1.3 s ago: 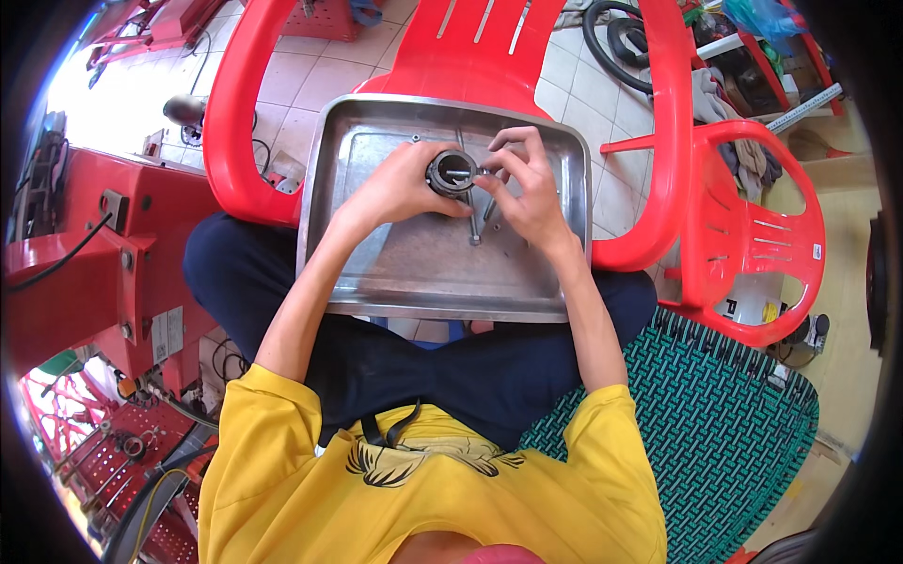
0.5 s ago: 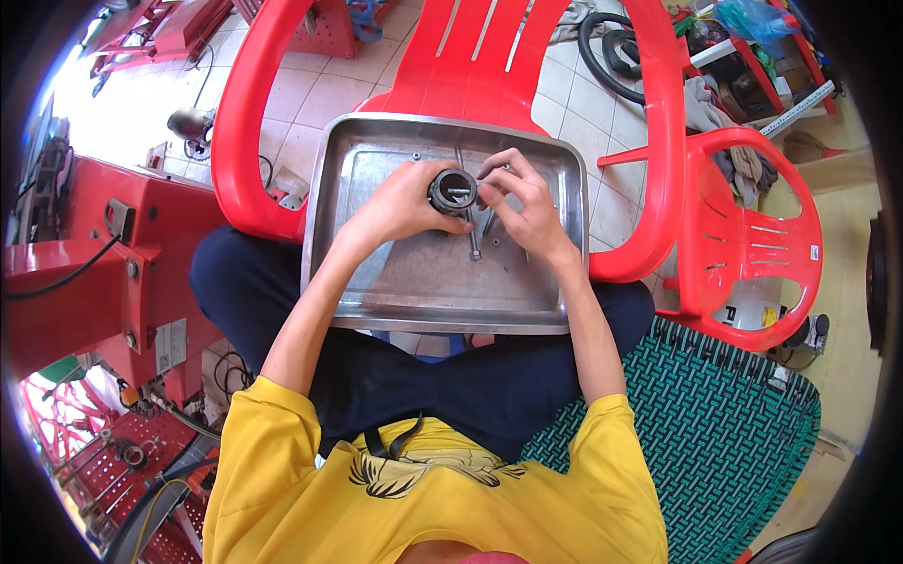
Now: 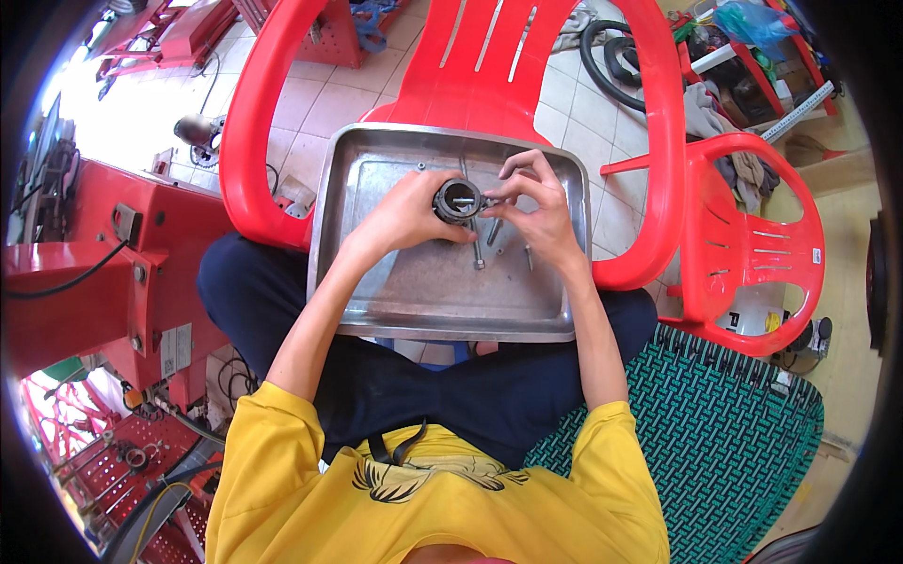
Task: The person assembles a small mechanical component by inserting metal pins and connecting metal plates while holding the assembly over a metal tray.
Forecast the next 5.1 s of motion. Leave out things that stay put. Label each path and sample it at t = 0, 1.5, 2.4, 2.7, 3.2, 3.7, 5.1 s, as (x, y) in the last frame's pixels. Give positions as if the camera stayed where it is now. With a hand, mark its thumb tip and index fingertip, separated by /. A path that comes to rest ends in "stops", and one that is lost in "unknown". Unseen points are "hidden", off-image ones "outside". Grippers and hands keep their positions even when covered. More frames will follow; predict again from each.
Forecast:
dark metal ring assembly: (457, 200) (456, 200) (450, 241) (452, 244) (446, 256) (443, 265) (446, 248)
silver hex bolt: (476, 202) (474, 201) (470, 239) (468, 249) (468, 251) (466, 266) (465, 248)
left hand: (470, 239)/(462, 202) (467, 237)/(458, 202) (463, 283)/(455, 236) (462, 287)/(451, 231) (456, 301)/(441, 248) (454, 295)/(450, 252) (465, 278)/(457, 227)
right hand: (487, 210)/(488, 193) (485, 197)/(487, 193) (476, 231)/(480, 237) (472, 250)/(484, 247) (471, 260)/(479, 251) (499, 235)/(496, 242) (477, 248)/(482, 252)

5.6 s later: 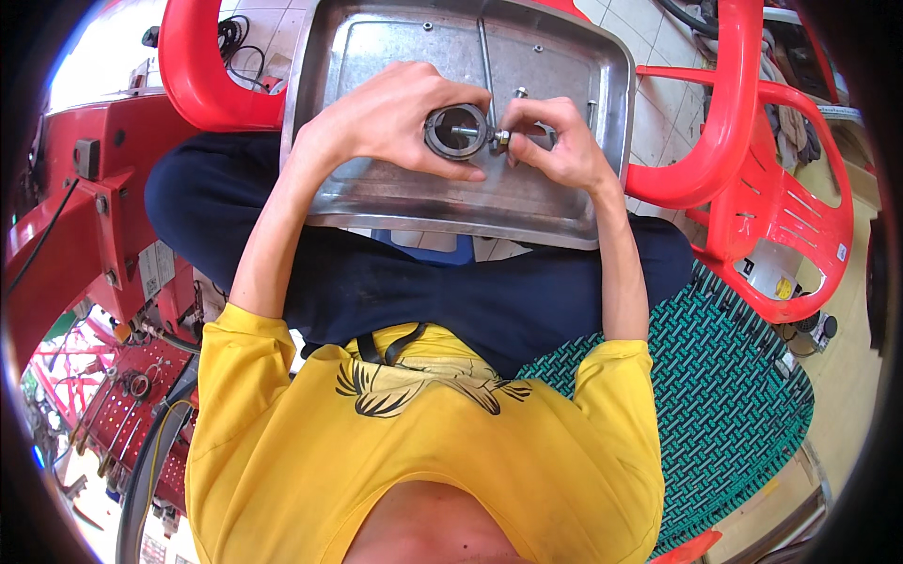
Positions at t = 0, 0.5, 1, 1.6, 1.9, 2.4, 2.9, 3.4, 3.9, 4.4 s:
dark metal ring assembly: (457, 131) (460, 130) (457, 129) (460, 144) (458, 154) (460, 155) stops
right hand: (496, 154)/(506, 144) (491, 152)/(504, 139) (491, 135)/(502, 135) (492, 145)/(501, 139) (492, 154)/(508, 145) (499, 145)/(527, 152) (497, 166)/(502, 148) (496, 150)/(499, 136) (500, 149)/(502, 137) (502, 140)/(506, 145)

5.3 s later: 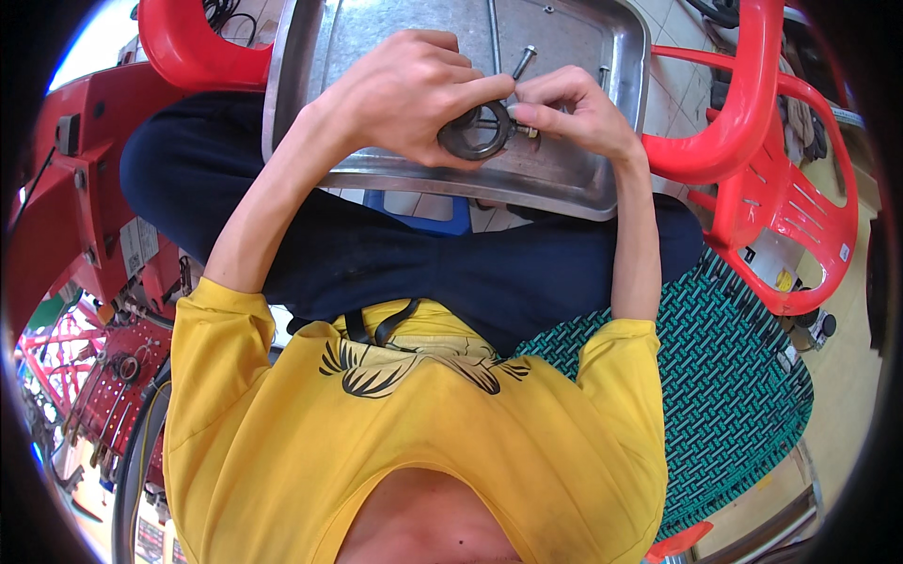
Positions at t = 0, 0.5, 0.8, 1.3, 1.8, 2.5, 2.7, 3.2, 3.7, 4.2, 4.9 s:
dark metal ring assembly: (476, 128) (465, 120) (459, 119) (453, 115) (458, 116) (452, 104) (437, 93) (437, 84) (450, 67) (452, 60) (455, 70)
silver hex bolt: (509, 127) (498, 116) (495, 114) (488, 113) (495, 112) (488, 101) (466, 76) (406, 71) (408, 73) (438, 62) (441, 71)
silver hex bolt: (523, 62) (523, 62) (523, 62) (523, 62) (523, 62) (527, 60) (530, 56) (538, 47) (544, 33) (523, 56) (528, 66)
left hand: (478, 136)/(491, 97) (475, 134)/(479, 90) (475, 138)/(477, 91) (467, 131)/(471, 92) (470, 128)/(475, 91) (431, 158)/(478, 82) (404, 128)/(446, 73) (404, 127)/(448, 46) (448, 106)/(463, 40) (447, 86)/(454, 31) (447, 91)/(462, 38)
right hand: (512, 115)/(526, 138) (510, 114)/(512, 126) (510, 130)/(517, 114) (498, 110)/(501, 112) (607, 24)/(560, 46) (539, 66)/(544, 45) (544, 66)/(554, 47) (552, 54)/(561, 38) (555, 41)/(564, 31) (533, 61)/(536, 46) (539, 62)/(539, 72)

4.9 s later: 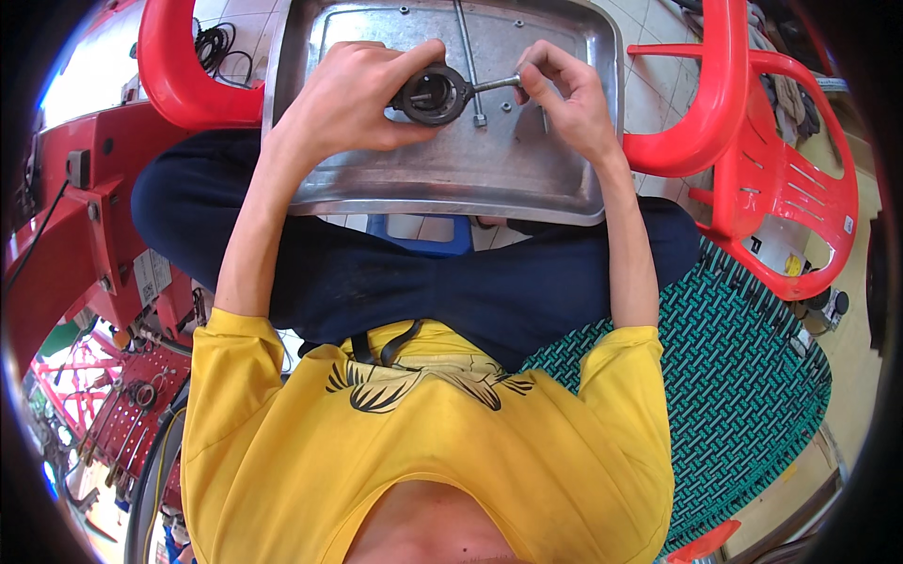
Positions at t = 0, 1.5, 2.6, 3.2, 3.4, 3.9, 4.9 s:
right hand: (510, 77)/(514, 87) (520, 61)/(514, 84) (508, 82)/(518, 100) (510, 80)/(514, 93) (506, 90)/(511, 98) (498, 92)/(501, 79) (517, 81)/(526, 46)

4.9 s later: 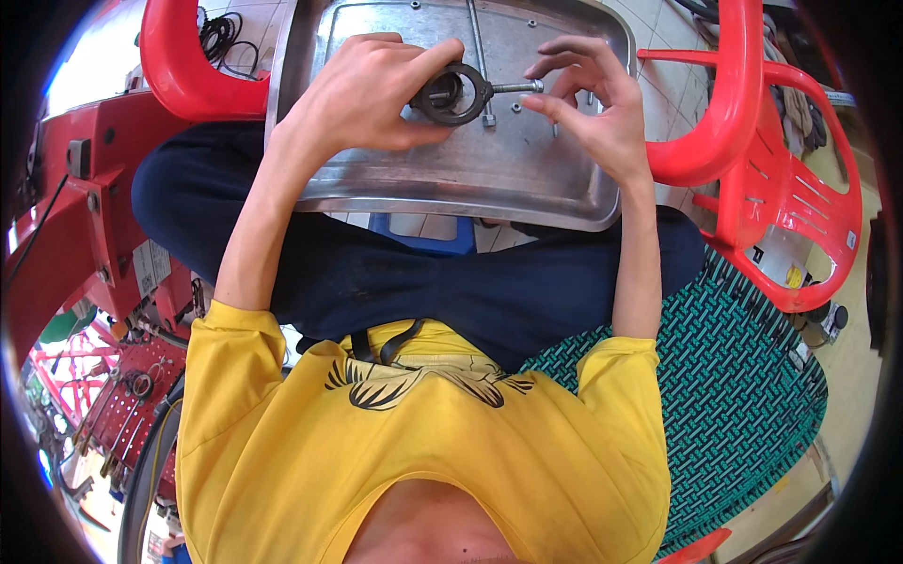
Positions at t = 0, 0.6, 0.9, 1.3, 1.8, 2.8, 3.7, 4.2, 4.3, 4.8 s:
right hand: (529, 83)/(539, 47) (512, 98)/(524, 50) (519, 96)/(530, 47) (521, 89)/(529, 41) (526, 96)/(535, 43) (529, 98)/(540, 44) (524, 93)/(528, 44) (514, 98)/(527, 38) stops

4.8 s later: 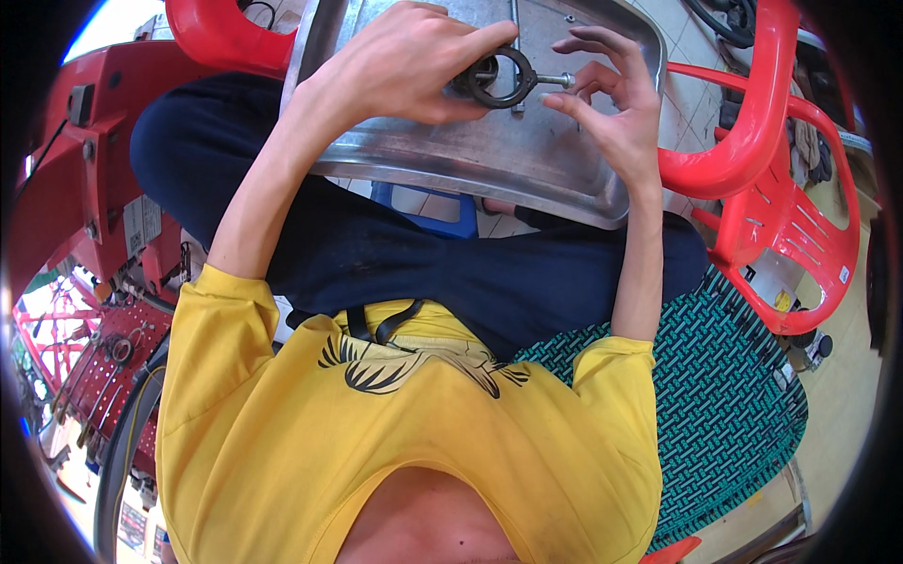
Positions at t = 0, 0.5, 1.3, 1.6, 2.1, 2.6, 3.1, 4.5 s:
silver hex bolt: (555, 79) (552, 84) (548, 78) (546, 80) (544, 99) (544, 84) stops
right hand: (545, 89)/(569, 32) (560, 83)/(574, 31) (557, 79)/(571, 30) (557, 82)/(571, 33) (550, 90)/(567, 42) (539, 97)/(561, 41) (535, 102)/(553, 43) (544, 96)/(560, 38)

